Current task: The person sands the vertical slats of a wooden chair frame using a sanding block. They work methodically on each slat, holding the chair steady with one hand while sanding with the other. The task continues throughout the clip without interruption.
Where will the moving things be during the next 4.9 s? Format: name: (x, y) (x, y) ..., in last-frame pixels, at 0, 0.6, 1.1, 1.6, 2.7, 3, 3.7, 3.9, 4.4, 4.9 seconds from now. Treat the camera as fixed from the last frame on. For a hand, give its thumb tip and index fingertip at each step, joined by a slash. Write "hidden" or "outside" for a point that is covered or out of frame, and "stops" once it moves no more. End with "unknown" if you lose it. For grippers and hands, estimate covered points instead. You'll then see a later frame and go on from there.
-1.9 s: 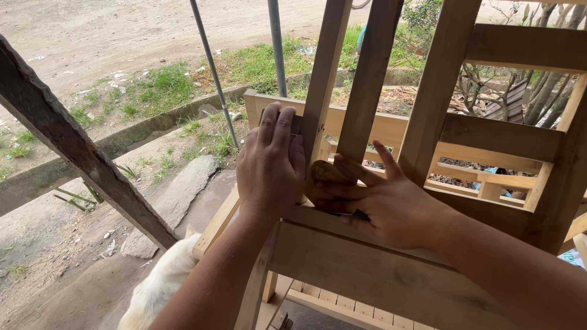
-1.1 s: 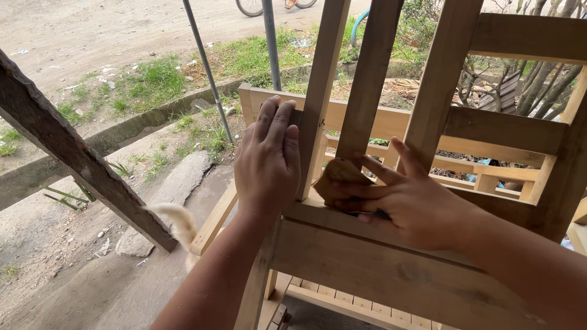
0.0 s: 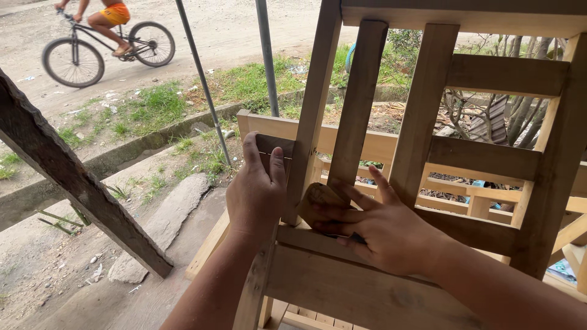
folded brown sandpaper: (322, 207) (325, 207) (316, 201) (329, 208) (334, 181) (323, 202) (354, 89) (348, 128) (362, 82) (362, 83)
right hand: (344, 240)/(319, 229) (352, 240)/(343, 239) (346, 238)/(318, 228) (335, 236)/(306, 225) (352, 209)/(334, 201) (340, 231)/(318, 215) (365, 124)/(349, 100) (352, 171)/(333, 144) (358, 131)/(343, 105) (366, 134)/(344, 101)

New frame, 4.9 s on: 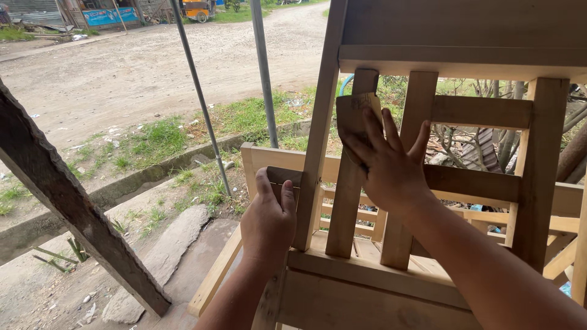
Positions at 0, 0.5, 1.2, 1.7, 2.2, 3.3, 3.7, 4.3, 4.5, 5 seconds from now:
folded brown sandpaper: (358, 117) (387, 130) (358, 166) (366, 150) (351, 159) (348, 120) (343, 191) (350, 157) (341, 206) (345, 185)
left hand: (288, 184)/(263, 170) (287, 182)/(263, 168) (286, 185)/(261, 172) (286, 189)/(261, 173) (282, 192)/(259, 180) (272, 189)/(249, 176) (277, 191)/(251, 178) (279, 189)/(252, 176) (280, 189)/(255, 177) (282, 190)/(259, 175)
right hand: (364, 163)/(343, 134) (385, 184)/(382, 135) (332, 183)/(352, 168) (359, 145)/(363, 128) (351, 125)/(377, 102) (347, 105)/(356, 105) (339, 173)/(342, 182) (346, 128)/(363, 120) (331, 209)/(345, 193) (328, 179)/(328, 144)

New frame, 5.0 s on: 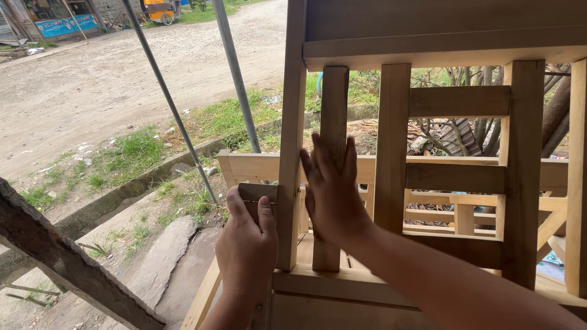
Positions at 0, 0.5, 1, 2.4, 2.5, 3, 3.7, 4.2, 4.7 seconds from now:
folded brown sandpaper: (328, 188) (331, 135) (333, 139) (329, 144) (328, 144) (321, 172) (306, 192) (313, 100) (305, 125)
left hand: (263, 201)/(236, 187) (268, 201)/(239, 188) (269, 202)/(243, 189) (270, 200)/(239, 187) (270, 199)/(240, 187) (339, 231)/(321, 185) (321, 211)/(301, 218) (313, 100)/(303, 109) (328, 122)/(296, 119)
right hand: (310, 183)/(306, 147) (313, 116)/(334, 75) (323, 113)/(320, 85) (317, 114)/(312, 93) (316, 122)/(315, 99) (324, 182)/(332, 135) (396, 161)/(409, 157) (390, 178)/(413, 178) (387, 179)/(406, 168)

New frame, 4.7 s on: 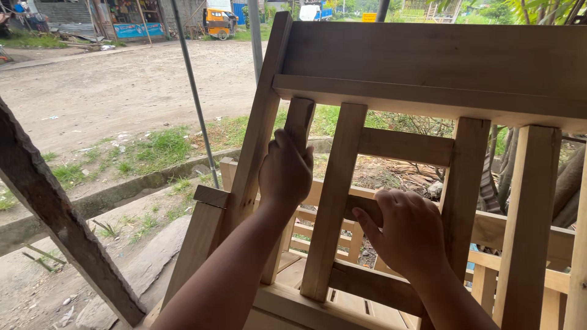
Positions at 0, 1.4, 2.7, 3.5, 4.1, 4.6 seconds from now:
folded brown sandpaper: (292, 147) (270, 204) (261, 204) (272, 167) (297, 106) (296, 108)
left hand: (313, 148)/(285, 139) (275, 190)/(272, 196) (267, 203)/(264, 199) (277, 171)/(276, 163) (298, 116)/(290, 108) (298, 112)/(296, 113)
right hand: (355, 210)/(379, 204) (347, 209)/(374, 204) (345, 213)/(374, 195) (349, 218)/(383, 216) (348, 214)/(382, 211) (348, 211)/(386, 216)

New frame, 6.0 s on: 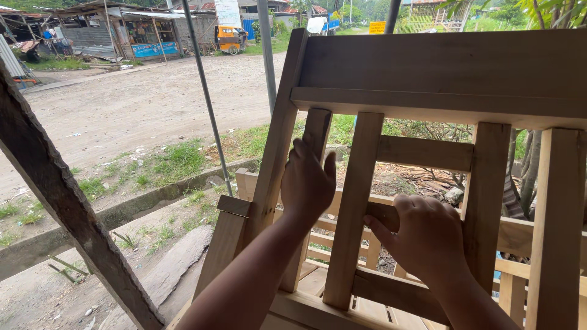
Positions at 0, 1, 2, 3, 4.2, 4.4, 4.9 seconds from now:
folded brown sandpaper: (310, 152) (292, 201) (289, 209) (289, 218) (303, 186) (313, 125) (314, 122)
left hand: (331, 155)/(305, 148) (312, 208)/(285, 183) (324, 219)/(290, 201) (308, 219)/(295, 229) (304, 211)/(326, 168) (317, 152)/(332, 114) (324, 145)/(333, 122)
right hand: (366, 222)/(405, 224) (364, 219)/(402, 217) (364, 222)/(402, 213) (369, 221)/(407, 213) (369, 229)/(400, 201) (371, 230)/(402, 206) (368, 232)/(401, 209)

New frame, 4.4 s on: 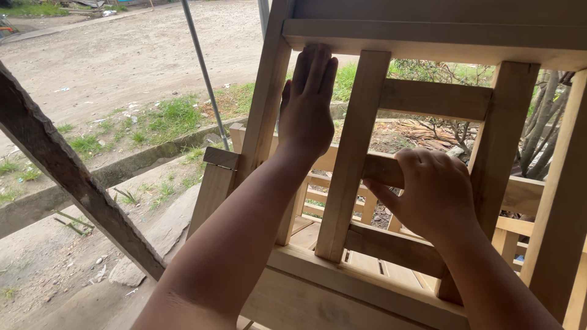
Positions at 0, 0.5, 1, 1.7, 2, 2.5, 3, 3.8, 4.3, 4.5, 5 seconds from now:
folded brown sandpaper: (310, 73) (311, 69) (287, 218) (286, 235) (249, 237) (273, 241) (329, 170) (358, 71) (356, 82) (350, 112) (320, 165)
left hand: (314, 104)/(331, 60) (322, 97)/(333, 70) (282, 249)/(290, 247) (277, 263)/(302, 246) (264, 248)/(274, 231) (274, 251)/(283, 239) (334, 203)/(342, 175) (355, 72)/(353, 86) (357, 83)/(344, 91) (365, 128)/(332, 91) (323, 173)/(320, 144)
right hand: (368, 187)/(402, 163) (365, 189)/(400, 166) (364, 180)/(400, 155) (364, 180)/(400, 155) (369, 178)/(404, 154) (369, 179)/(404, 152) (399, 173)/(405, 149) (452, 180)/(453, 192) (445, 187)/(446, 194) (444, 188)/(447, 194) (434, 206)/(476, 183)

